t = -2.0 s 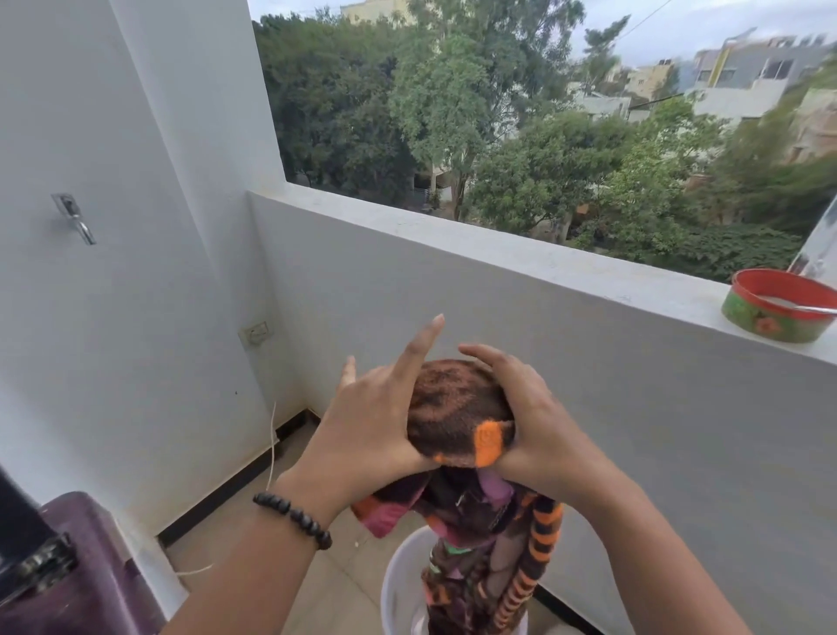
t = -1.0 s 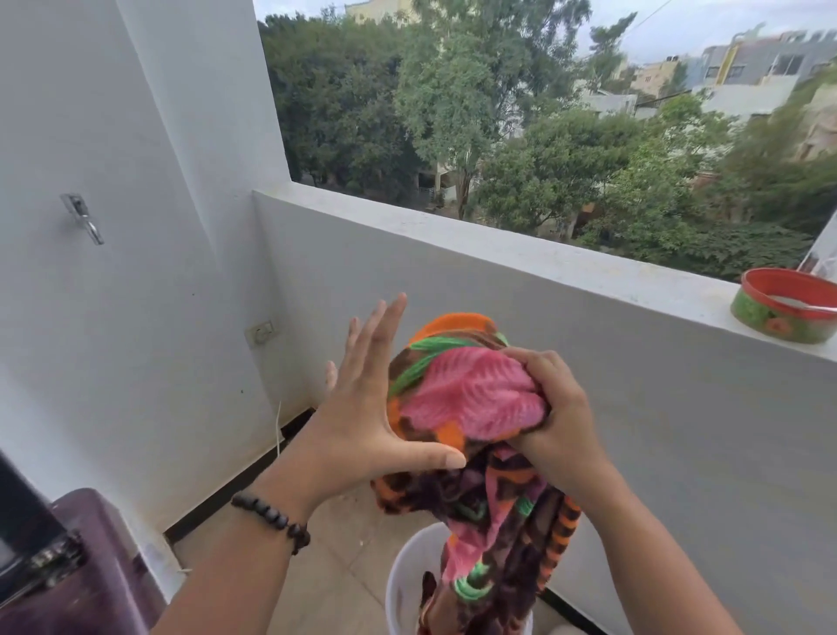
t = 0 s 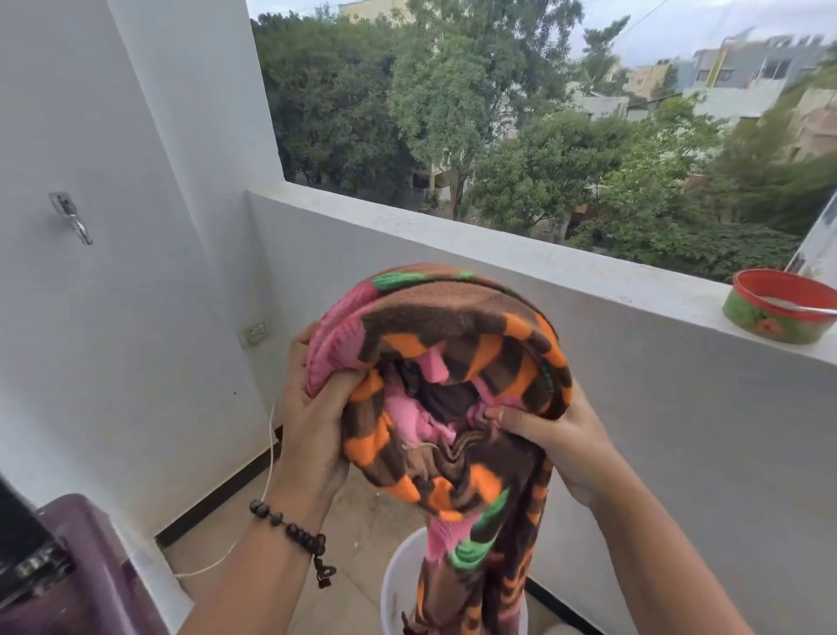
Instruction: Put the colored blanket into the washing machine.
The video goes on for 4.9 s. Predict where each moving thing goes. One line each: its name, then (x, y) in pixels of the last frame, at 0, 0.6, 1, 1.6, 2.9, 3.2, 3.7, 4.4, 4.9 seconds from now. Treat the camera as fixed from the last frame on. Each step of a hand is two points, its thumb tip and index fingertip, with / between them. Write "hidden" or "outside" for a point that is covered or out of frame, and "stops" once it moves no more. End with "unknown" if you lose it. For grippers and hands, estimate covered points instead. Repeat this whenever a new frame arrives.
colorful patterned blanket: (445, 406) (461, 448) (433, 405) (464, 422) (454, 404) (451, 401) (422, 383) (466, 417) (449, 443)
left hand: (374, 374)/(351, 328) (462, 454)/(445, 321) (378, 369)/(335, 315) (417, 466)/(336, 312) (401, 481)/(337, 334) (436, 461)/(395, 300) (342, 356)/(294, 315) (405, 504)/(325, 348) (404, 431)/(377, 349)
right hand: (483, 423)/(505, 354) (466, 420)/(464, 349) (501, 468)/(527, 320) (512, 396)/(533, 333) (511, 386)/(535, 337) (488, 418)/(480, 348) (496, 443)/(538, 308) (505, 398)/(513, 347) (467, 454)/(489, 314)

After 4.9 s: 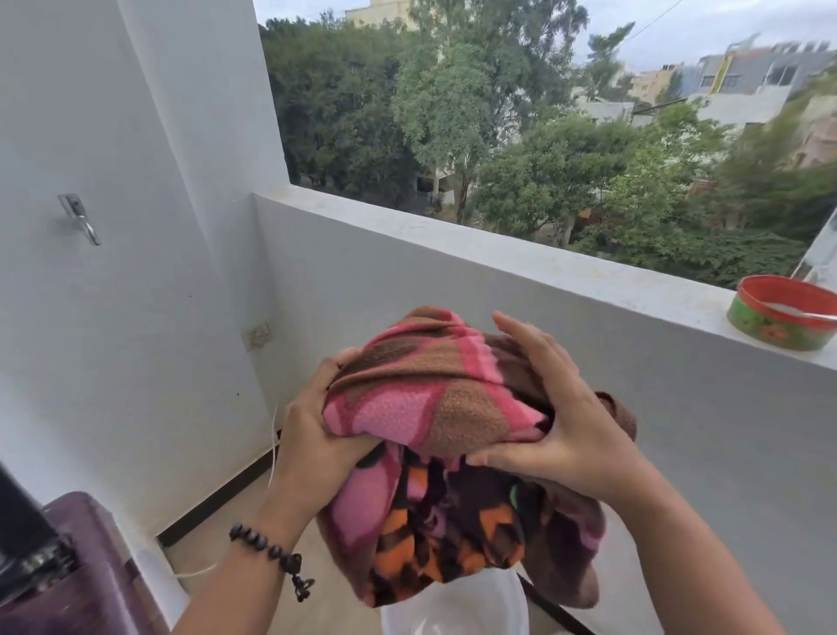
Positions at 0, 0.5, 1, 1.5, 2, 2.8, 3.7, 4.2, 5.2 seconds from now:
colorful patterned blanket: (451, 445) (456, 442) (467, 432) (466, 417) (356, 505) outside outside outside outside
left hand: (406, 433)/(381, 351) (387, 410)/(363, 372) (410, 409)/(366, 357) (414, 409)/(348, 359) (281, 522)/(193, 488) outside outside outside outside
right hand: (469, 456)/(491, 318) (505, 449)/(528, 336) (524, 421)/(538, 336) (502, 394)/(507, 321) (388, 452)/(372, 375) outside outside outside outside

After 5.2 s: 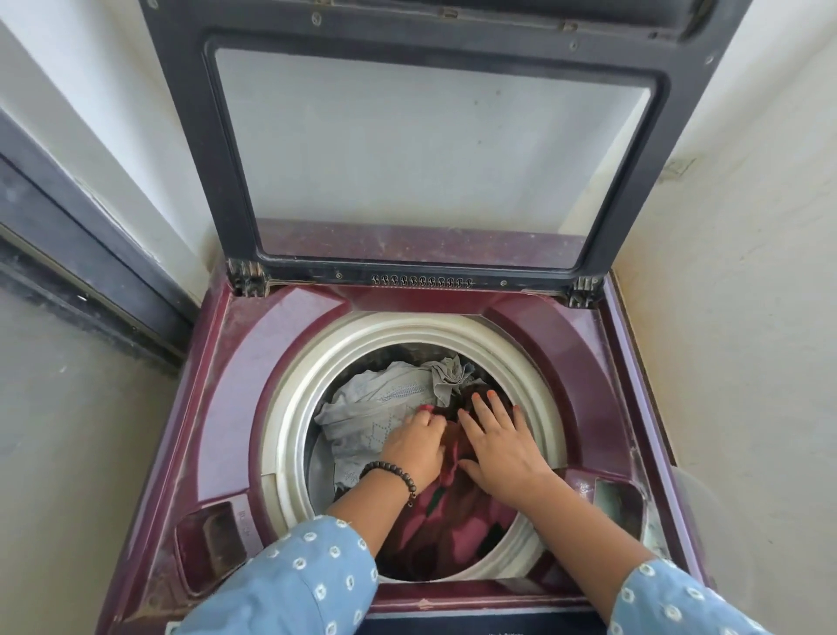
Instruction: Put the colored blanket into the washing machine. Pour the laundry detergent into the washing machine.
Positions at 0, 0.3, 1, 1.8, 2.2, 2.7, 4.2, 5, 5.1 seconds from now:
colorful patterned blanket: (451, 508) (480, 500) stops
left hand: (443, 437)/(442, 419) (448, 439)/(434, 376) (472, 450)/(453, 389) (697, 463)/(698, 390) outside outside unknown
right hand: (459, 452)/(461, 398) (458, 448)/(469, 390) (484, 475)/(504, 426) (747, 489)/(797, 426) outside outside unknown

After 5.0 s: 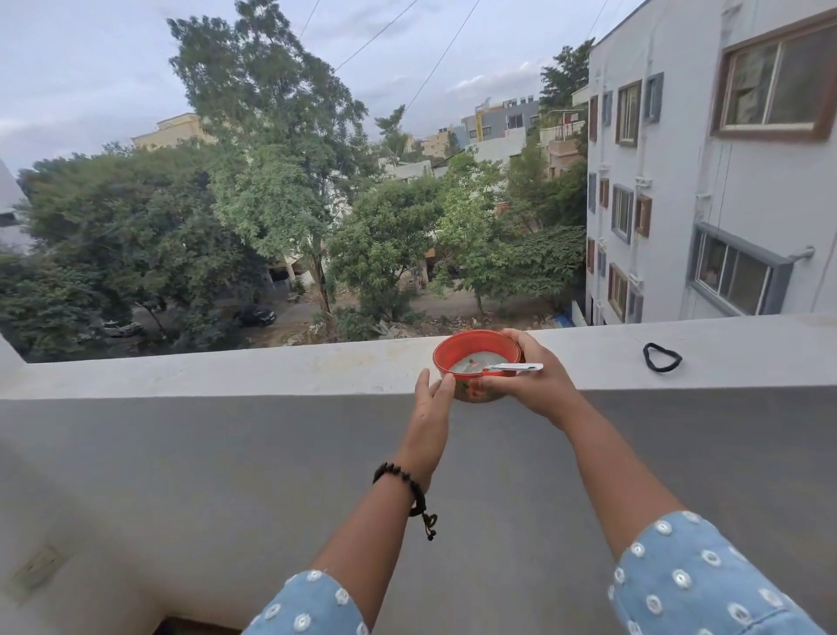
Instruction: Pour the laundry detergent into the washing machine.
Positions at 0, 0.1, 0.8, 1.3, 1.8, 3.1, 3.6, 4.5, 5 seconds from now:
red and green detergent tub: (476, 365) (469, 374) (322, 509) outside outside hidden hidden hidden hidden
metal measuring spoon: (502, 368) (498, 376) (355, 515) outside outside hidden hidden hidden hidden
left hand: (453, 369)/(428, 363) (434, 368)/(429, 373) (290, 493)/(334, 495) outside/(204, 630) outside unknown
right hand: (472, 385)/(490, 342) (467, 394)/(483, 348) (351, 535)/(371, 455) (276, 598)/(289, 605) outside unknown

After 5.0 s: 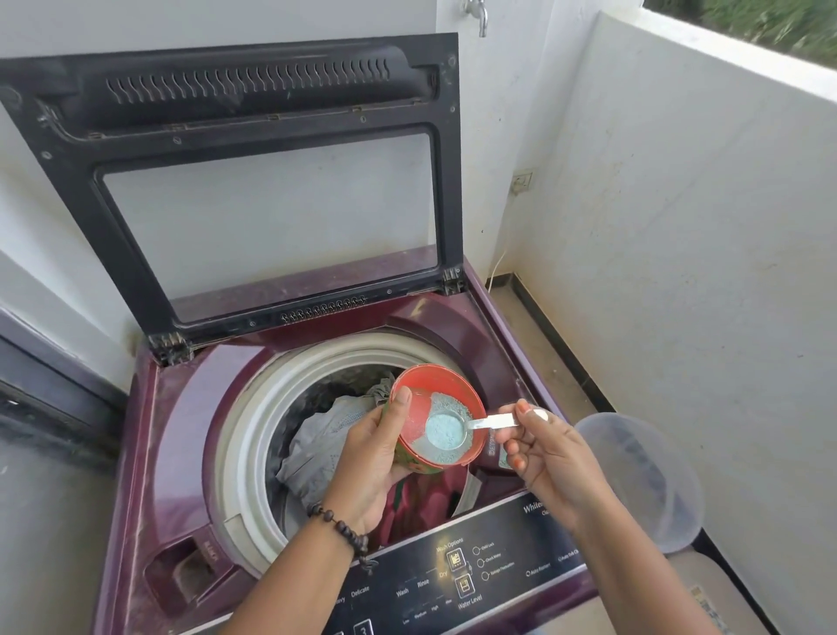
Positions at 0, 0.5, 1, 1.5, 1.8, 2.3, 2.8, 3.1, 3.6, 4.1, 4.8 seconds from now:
red and green detergent tub: (435, 419) (443, 420) (447, 431) stops
metal measuring spoon: (479, 424) (553, 400) (571, 417) (569, 420) (566, 424) (564, 435) (568, 427) (568, 427) (569, 429) (569, 431) (564, 423)
left hand: (409, 391)/(428, 403) (420, 395)/(432, 406) (428, 410)/(432, 416) (425, 410)/(427, 415) (426, 411)/(429, 417) (426, 412)/(428, 419) (428, 411)/(429, 417) stops
right hand: (515, 403)/(496, 413) (596, 391)/(574, 395) (617, 400)/(594, 407) (618, 401)/(592, 408) (608, 410)/(583, 419) (590, 416)/(570, 428) (592, 406)/(574, 423) (594, 405)/(577, 426) (597, 404)/(577, 423) (595, 402)/(579, 423) (588, 396)/(572, 419)

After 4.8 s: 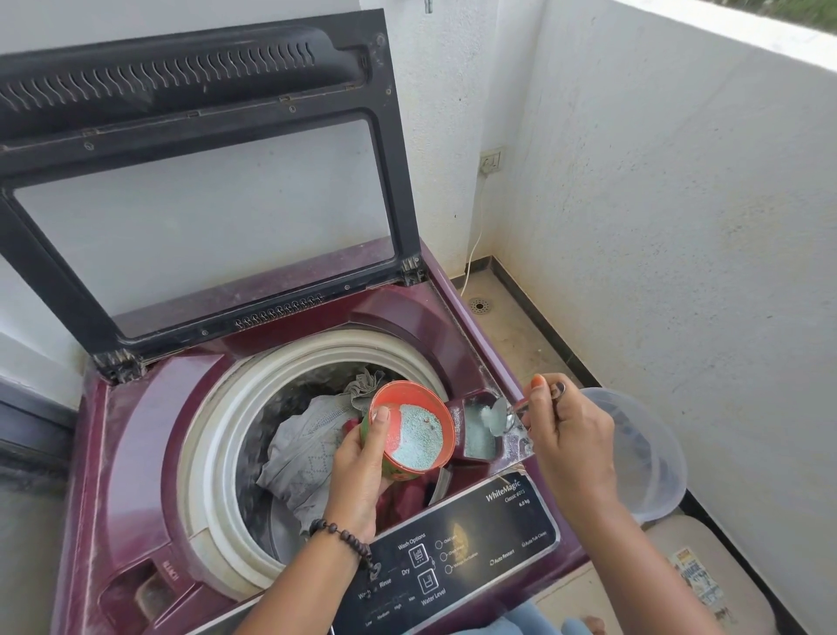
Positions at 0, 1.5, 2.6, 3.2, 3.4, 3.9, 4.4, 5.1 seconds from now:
red and green detergent tub: (409, 428) (410, 429) (413, 423) (421, 428) (434, 433) (413, 421) stops
metal measuring spoon: (518, 408) (494, 403) (447, 438) (479, 424) (494, 418) (537, 387) (543, 404) (538, 400)
left hand: (386, 410)/(394, 412) (390, 410)/(396, 414) (386, 403)/(391, 402) (386, 406)/(399, 401) (393, 414)/(410, 407) (375, 405)/(386, 414) stops
right hand: (539, 379)/(526, 404) (519, 380)/(501, 395) (473, 409)/(455, 427) (516, 402)/(493, 413) (528, 397)/(505, 409) (574, 370)/(550, 377) (566, 380)/(551, 392) (558, 379)/(546, 391)

